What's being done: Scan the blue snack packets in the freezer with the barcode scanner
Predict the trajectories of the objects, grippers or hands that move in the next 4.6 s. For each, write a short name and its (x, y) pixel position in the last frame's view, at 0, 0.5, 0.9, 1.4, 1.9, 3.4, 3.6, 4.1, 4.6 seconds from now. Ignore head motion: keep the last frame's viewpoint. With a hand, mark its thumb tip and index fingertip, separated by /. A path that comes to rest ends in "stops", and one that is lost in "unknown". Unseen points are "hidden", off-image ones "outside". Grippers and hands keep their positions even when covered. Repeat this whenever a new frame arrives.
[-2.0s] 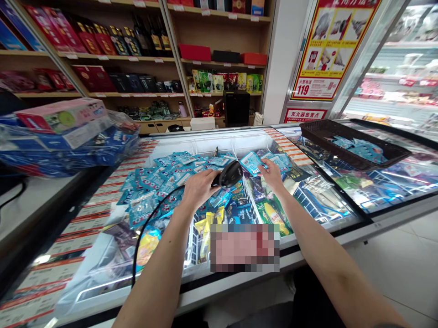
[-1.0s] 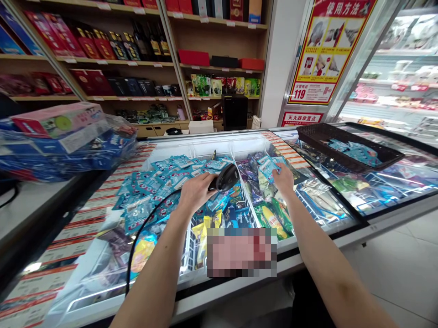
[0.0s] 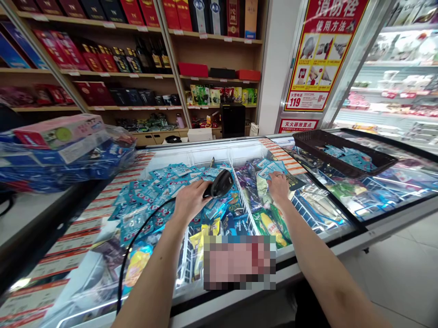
blue snack packet: hidden hidden hidden (238, 186) (247, 177) (247, 175) (248, 175) (261, 170) (273, 173)
right hand: (270, 180)/(268, 174) (268, 179)/(267, 173) (235, 201)/(228, 190) (241, 193)/(247, 183) (251, 182)/(253, 175) (252, 181)/(254, 175) (252, 180)/(255, 174) (265, 176)/(268, 169) (287, 178)/(285, 170)

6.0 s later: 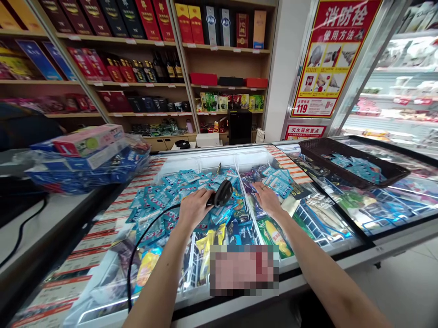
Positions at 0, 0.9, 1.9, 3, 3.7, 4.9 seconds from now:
black corded barcode scanner: (221, 194) (209, 194) (215, 196) (234, 197) stops
blue snack packet: hidden (229, 194) (247, 189) (257, 183) stops
left hand: (212, 203)/(213, 194) (200, 205)/(201, 194) (205, 205)/(207, 196) (225, 205)/(227, 197) stops
right hand: (256, 193)/(252, 184) (238, 196)/(229, 190) (246, 192)/(254, 184) (263, 187)/(265, 188) stops

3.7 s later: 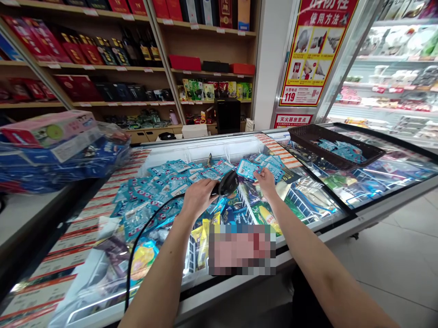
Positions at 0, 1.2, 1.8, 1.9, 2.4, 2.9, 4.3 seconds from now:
black corded barcode scanner: (226, 184) (227, 184) (217, 181) (216, 181) (209, 179) stops
blue snack packet: (248, 169) (247, 170) (258, 166) stops
left hand: (217, 193)/(218, 184) (218, 195)/(219, 185) (209, 191)/(209, 181) (208, 191)/(209, 182) (202, 189)/(201, 180) stops
right hand: (254, 172)/(258, 175) (254, 172)/(257, 175) (263, 172)/(270, 165) (264, 173)/(271, 165) (259, 176)/(262, 170) (251, 177)/(255, 167) (243, 178)/(246, 175)

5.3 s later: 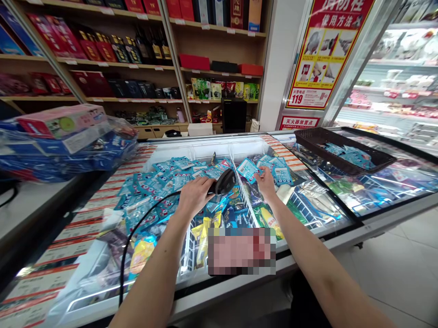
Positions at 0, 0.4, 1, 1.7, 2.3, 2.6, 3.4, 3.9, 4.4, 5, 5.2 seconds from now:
black corded barcode scanner: (224, 182) (224, 183) (225, 183) (221, 182) (217, 180) (217, 179) (212, 176) (206, 174) (211, 176) (223, 183) (223, 183)
blue snack packet: (248, 170) (248, 170) (247, 171) (262, 166) (272, 166) (272, 165) (270, 165) (270, 165) (270, 165) hidden hidden
blue snack packet: hidden hidden hidden hidden hidden hidden hidden (233, 184) (243, 177) (248, 171) (248, 171)
left hand: (214, 193)/(215, 183) (215, 193)/(217, 183) (215, 193)/(217, 183) (212, 191)/(214, 181) (209, 189)/(209, 180) (208, 189)/(209, 180) (203, 188)/(203, 178) (199, 185)/(197, 176) (203, 188)/(203, 178) (213, 193)/(214, 183) (213, 193)/(214, 182)
right hand: (256, 174)/(259, 169) (255, 174)/(257, 170) (255, 175)/(256, 170) (268, 170)/(267, 167) (271, 172)/(274, 167) (266, 174)/(268, 172) (236, 193)/(231, 179) (240, 185)/(241, 183) (245, 183)/(251, 174) (255, 175)/(258, 170) (255, 176)/(257, 170)

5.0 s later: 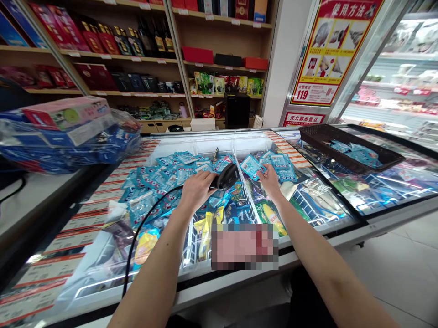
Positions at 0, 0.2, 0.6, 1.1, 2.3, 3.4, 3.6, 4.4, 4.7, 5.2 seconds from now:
black corded barcode scanner: (226, 178) (226, 178) (227, 178) (227, 177) (222, 177) (212, 176) (214, 176) (217, 178) stops
blue snack packet: (251, 167) (251, 167) (252, 167) (253, 167) (280, 161) (273, 163) (273, 163) hidden hidden hidden
blue snack packet: hidden hidden hidden hidden hidden (235, 171) (241, 170) (246, 172) (250, 173) (256, 169)
left hand: (216, 188)/(217, 177) (216, 188)/(217, 177) (217, 188)/(219, 177) (217, 188)/(219, 177) (212, 185)/(215, 175) (202, 187)/(204, 176) (204, 187)/(205, 176) (208, 189)/(209, 178) (208, 189)/(209, 178) (211, 188)/(213, 177)
right hand: (258, 171)/(261, 166) (258, 172)/(261, 166) (258, 171)/(260, 165) (259, 170)/(261, 164) (276, 171)/(277, 162) (240, 179)/(232, 174) (244, 182)/(238, 177) (247, 179)/(253, 164) (251, 181)/(260, 167) (260, 169)/(262, 169)

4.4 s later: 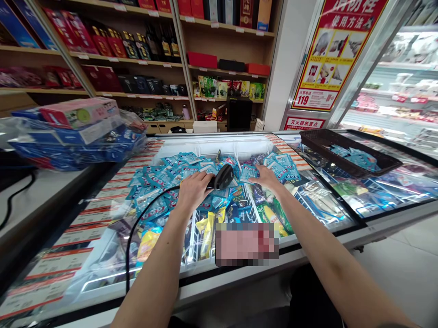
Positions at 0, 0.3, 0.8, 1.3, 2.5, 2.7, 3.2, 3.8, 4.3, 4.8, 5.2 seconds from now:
black corded barcode scanner: (222, 178) (223, 177) (224, 178) (232, 173) (235, 176) (232, 175) (228, 175) (220, 169) (216, 172) (217, 174) hidden
blue snack packet: (249, 173) (253, 174) (259, 170) (264, 163) (260, 165) (265, 165) (276, 164) stops
left hand: (212, 188)/(214, 177) (213, 188)/(214, 177) (215, 187)/(218, 177) (224, 181)/(225, 173) (226, 186)/(228, 175) (224, 185)/(226, 175) (220, 184)/(222, 174) (211, 181)/(212, 171) (208, 183)/(208, 172) (209, 184)/(210, 174) unknown
right hand: (250, 179)/(255, 166) (253, 182)/(263, 169) (263, 171)/(265, 170) (264, 168)/(267, 167) (262, 169)/(264, 168) (268, 167)/(270, 165) (279, 168)/(282, 163) (268, 172)/(267, 170) (242, 192)/(234, 185) (250, 184)/(244, 179) (251, 178)/(258, 170)

